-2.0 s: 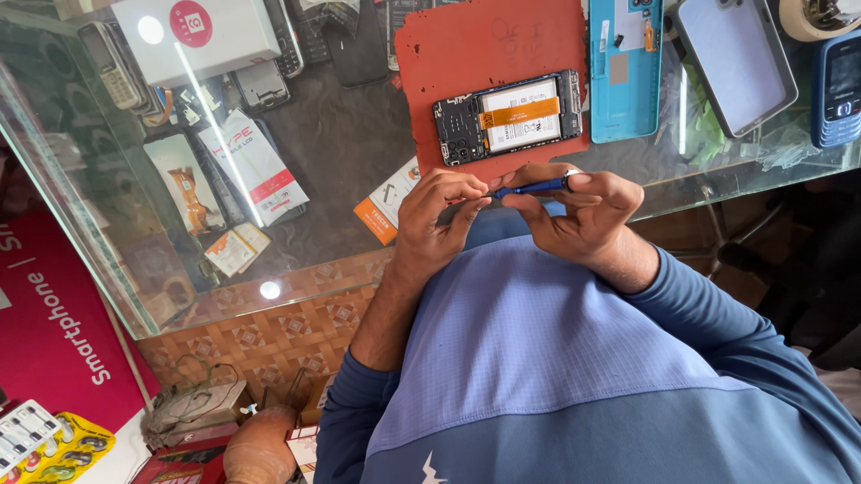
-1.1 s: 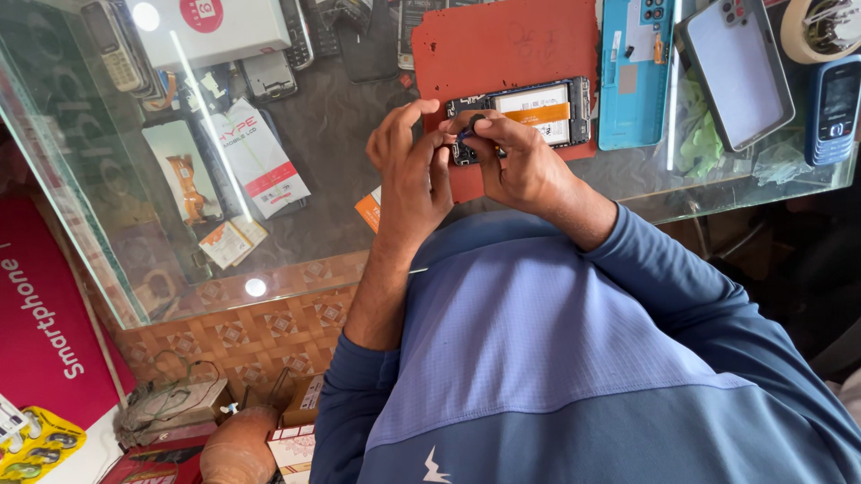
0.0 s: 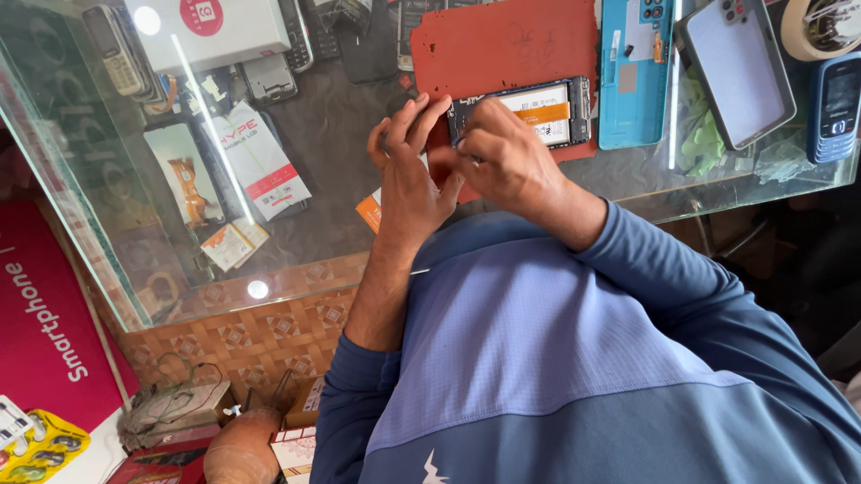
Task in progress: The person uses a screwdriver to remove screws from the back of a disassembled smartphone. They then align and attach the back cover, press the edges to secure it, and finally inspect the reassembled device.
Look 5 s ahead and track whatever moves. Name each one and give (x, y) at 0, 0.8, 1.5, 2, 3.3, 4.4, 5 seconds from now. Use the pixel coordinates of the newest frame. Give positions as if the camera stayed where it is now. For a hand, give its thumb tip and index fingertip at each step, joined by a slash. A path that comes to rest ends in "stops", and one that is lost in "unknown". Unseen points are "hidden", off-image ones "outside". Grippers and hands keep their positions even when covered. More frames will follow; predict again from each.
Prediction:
blue precision screwdriver: (459, 145) (460, 147) (632, 89) (605, 104) (510, 223) (529, 160) (521, 139)
left hand: (467, 159)/(441, 102) (470, 163)/(429, 104) (468, 154)/(412, 108) (471, 152)/(417, 102) (464, 207)/(463, 197) (490, 160)/(486, 155) (484, 147)/(478, 144)
right hand: (443, 159)/(466, 148) (448, 151)/(455, 142) (634, 94)/(623, 83) (611, 92)/(615, 90) (488, 221)/(535, 201) (521, 163)/(553, 137) (507, 147)/(554, 132)

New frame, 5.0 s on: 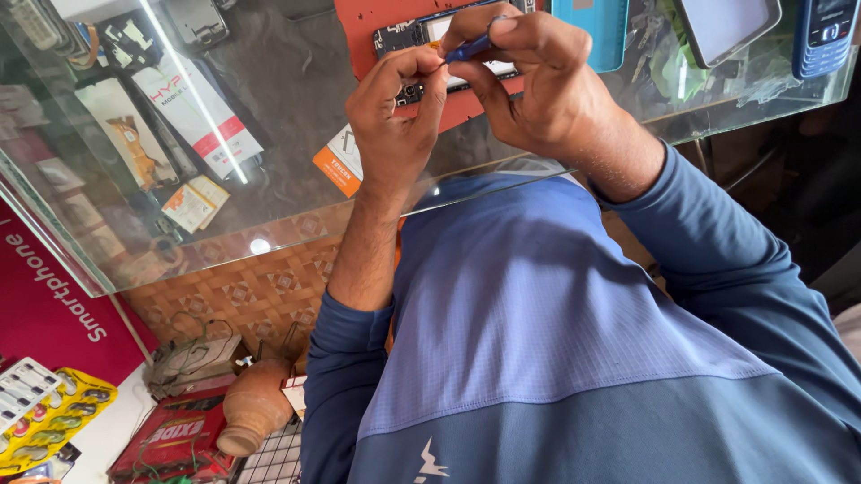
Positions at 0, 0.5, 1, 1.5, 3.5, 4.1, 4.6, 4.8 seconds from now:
blue precision screwdriver: (471, 47) (411, 102) (414, 126) (405, 128) hidden hidden hidden hidden
left hand: (441, 66)/(432, 63) (413, 120)/(404, 110) (397, 152)/(411, 130) (402, 148)/(408, 132) unknown
right hand: (460, 62)/(505, 29) (416, 111)/(416, 94) (406, 130)/(409, 115) (409, 141)/(399, 125) unknown

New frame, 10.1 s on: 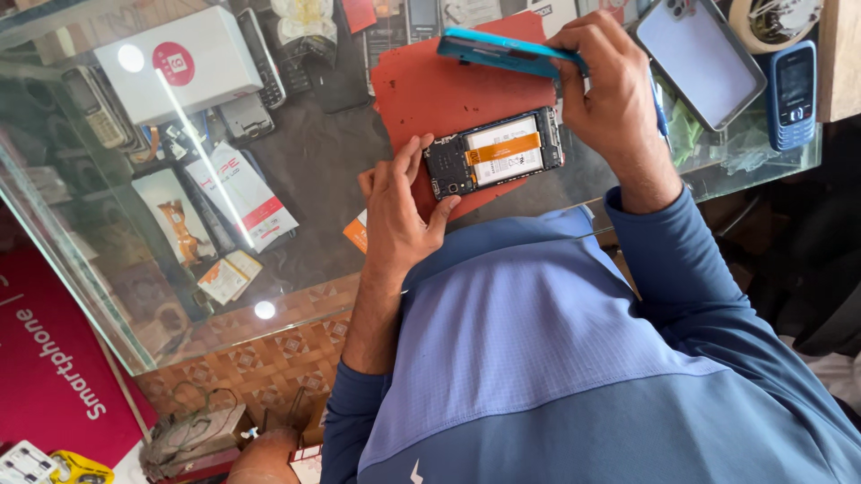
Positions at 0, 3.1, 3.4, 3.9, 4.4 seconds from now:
blue precision screwdriver: (659, 113) (659, 113) (659, 113) (647, 96) (647, 104)
teal phone back cover: (511, 54) (579, 72) stops
left hand: (463, 196)/(413, 138) (463, 192)/(415, 138) (465, 192)/(414, 139) (452, 154)/(447, 135) (496, 92)/(498, 105)

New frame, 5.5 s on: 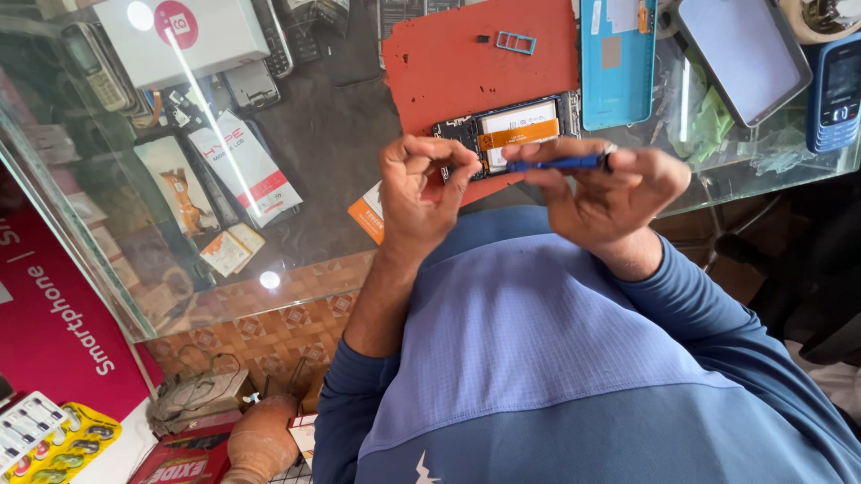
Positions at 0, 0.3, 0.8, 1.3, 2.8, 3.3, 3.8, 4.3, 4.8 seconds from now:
blue precision screwdriver: (557, 164) (549, 182) (509, 171) (486, 131) (475, 129) (482, 135) (489, 130) (481, 141) (642, 49)
left hand: (471, 165)/(429, 142) (483, 172)/(433, 148) (476, 152)/(431, 131) (452, 138)/(436, 100) (494, 186)/(438, 124) (494, 180)/(440, 126) (500, 187)/(442, 123) (499, 183)/(448, 123) (511, 183)/(460, 116)
right hand: (537, 162)/(608, 153) (527, 187)/(594, 187) (501, 168)/(524, 166) (492, 130)/(491, 116) (465, 140)/(493, 135) (462, 141)/(493, 131) (475, 141)/(500, 137) (475, 144)/(502, 135) (609, 60)/(676, 32)

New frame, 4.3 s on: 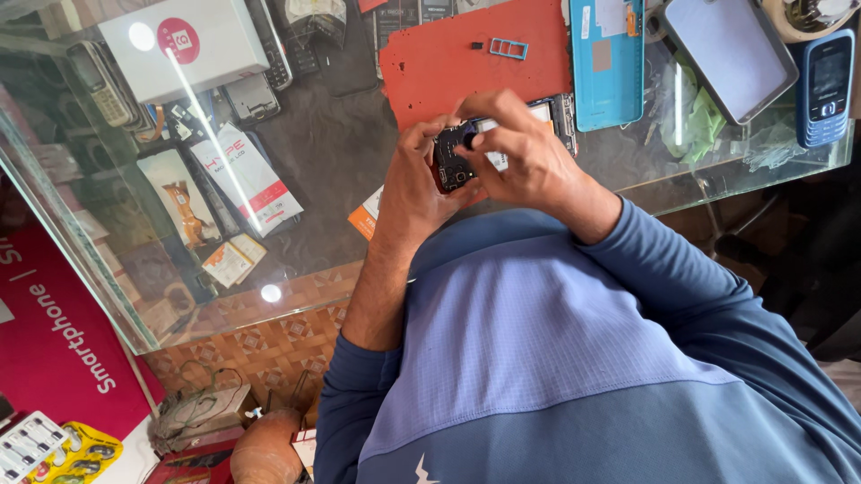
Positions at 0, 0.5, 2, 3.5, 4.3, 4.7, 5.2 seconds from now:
blue precision screwdriver: (471, 137) (631, 42) (729, 54) stops
teal phone back cover: (607, 54) (607, 54) (598, 49) (508, 220) stops
left hand: (492, 182)/(439, 121) (504, 181)/(450, 114) (462, 165)/(430, 119) (448, 231)/(454, 228) (455, 230)/(455, 226) stops
right hand: (466, 141)/(491, 130) (597, 55)/(661, 22) (597, 75)/(633, 54) (484, 198)/(489, 189) (488, 183)/(483, 171) (504, 175)/(479, 170) (497, 186)/(491, 173)

